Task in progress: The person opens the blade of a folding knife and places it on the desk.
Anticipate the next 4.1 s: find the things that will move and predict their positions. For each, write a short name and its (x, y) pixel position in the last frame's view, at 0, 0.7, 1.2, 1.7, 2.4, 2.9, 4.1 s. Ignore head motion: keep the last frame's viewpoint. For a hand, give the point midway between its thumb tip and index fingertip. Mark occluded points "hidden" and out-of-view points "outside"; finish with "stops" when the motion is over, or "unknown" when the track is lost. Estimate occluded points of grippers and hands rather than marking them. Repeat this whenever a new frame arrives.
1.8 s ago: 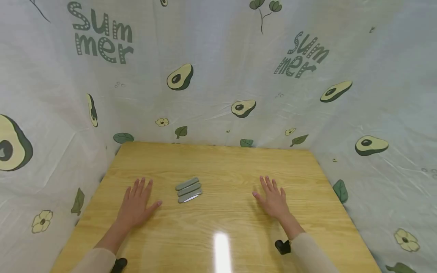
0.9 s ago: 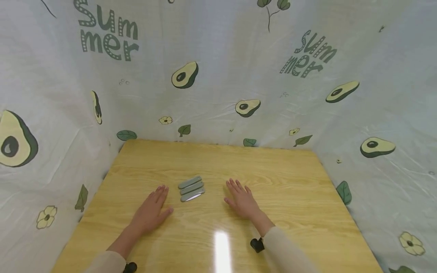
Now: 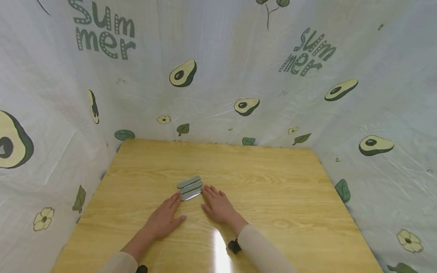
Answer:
gray-green folding knife: (192, 194) (194, 197) (200, 198) (202, 199) (204, 204) (206, 201) (208, 195)
left hand: (181, 209) (184, 211) (189, 211) (191, 207) (195, 207) (196, 204) (205, 198)

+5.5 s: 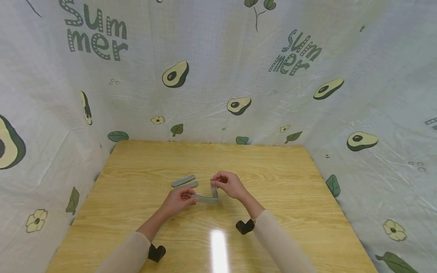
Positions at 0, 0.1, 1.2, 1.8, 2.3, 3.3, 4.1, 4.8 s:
left hand: (197, 200) (194, 199) (190, 199) (188, 204) (188, 204) (176, 197) (173, 193) (174, 192)
right hand: (212, 185) (219, 184) (229, 194) (230, 197) (230, 195) (223, 187) (199, 184) (196, 185)

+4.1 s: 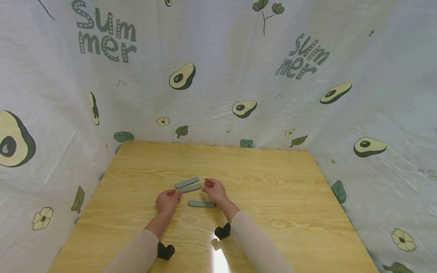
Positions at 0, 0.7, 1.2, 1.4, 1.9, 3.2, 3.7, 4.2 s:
gray-green folding knife: (190, 188) (190, 188) (191, 190) (192, 189) (201, 184) (206, 177) (204, 176) (200, 180)
left hand: (177, 194) (178, 193) (178, 194) (180, 192) (190, 188) (204, 187) (203, 186) (194, 180)
right hand: (203, 186) (200, 187) (202, 188) (204, 187) (210, 182) (205, 176) (205, 179) (203, 183)

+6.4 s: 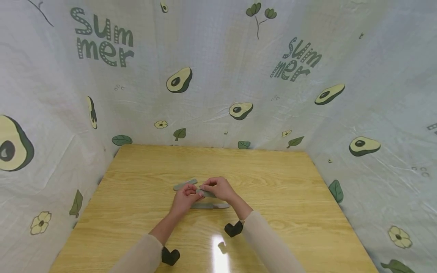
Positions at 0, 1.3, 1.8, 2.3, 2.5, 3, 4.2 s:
gray-green folding knife: (205, 193) (207, 187) (207, 185) (209, 191) (209, 193) (208, 194) (202, 197)
left hand: (199, 195) (189, 187) (188, 186) (190, 193) (189, 193) (188, 195) (182, 196)
right hand: (201, 189) (229, 184) (230, 187) (232, 190) (231, 193) (229, 194) (231, 189)

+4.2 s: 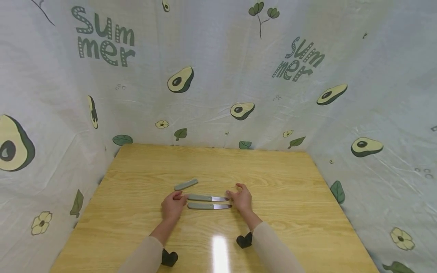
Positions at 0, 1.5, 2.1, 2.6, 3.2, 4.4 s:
gray-green folding knife: (186, 184) (188, 184) (190, 184) (198, 182) (206, 188) (208, 193)
left hand: (183, 196) (172, 191) (175, 189) (188, 185) (198, 191) (204, 195)
right hand: (232, 190) (196, 183) (201, 181) (208, 180) (217, 186) (210, 189)

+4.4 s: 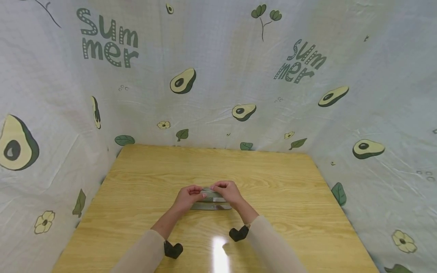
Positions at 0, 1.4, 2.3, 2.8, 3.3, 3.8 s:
gray-green folding knife: (210, 193) (210, 185) (211, 184) (209, 189) stops
left hand: (205, 196) (190, 187) (192, 184) (190, 188) stops
right hand: (211, 190) (231, 189) (233, 184) (230, 188) stops

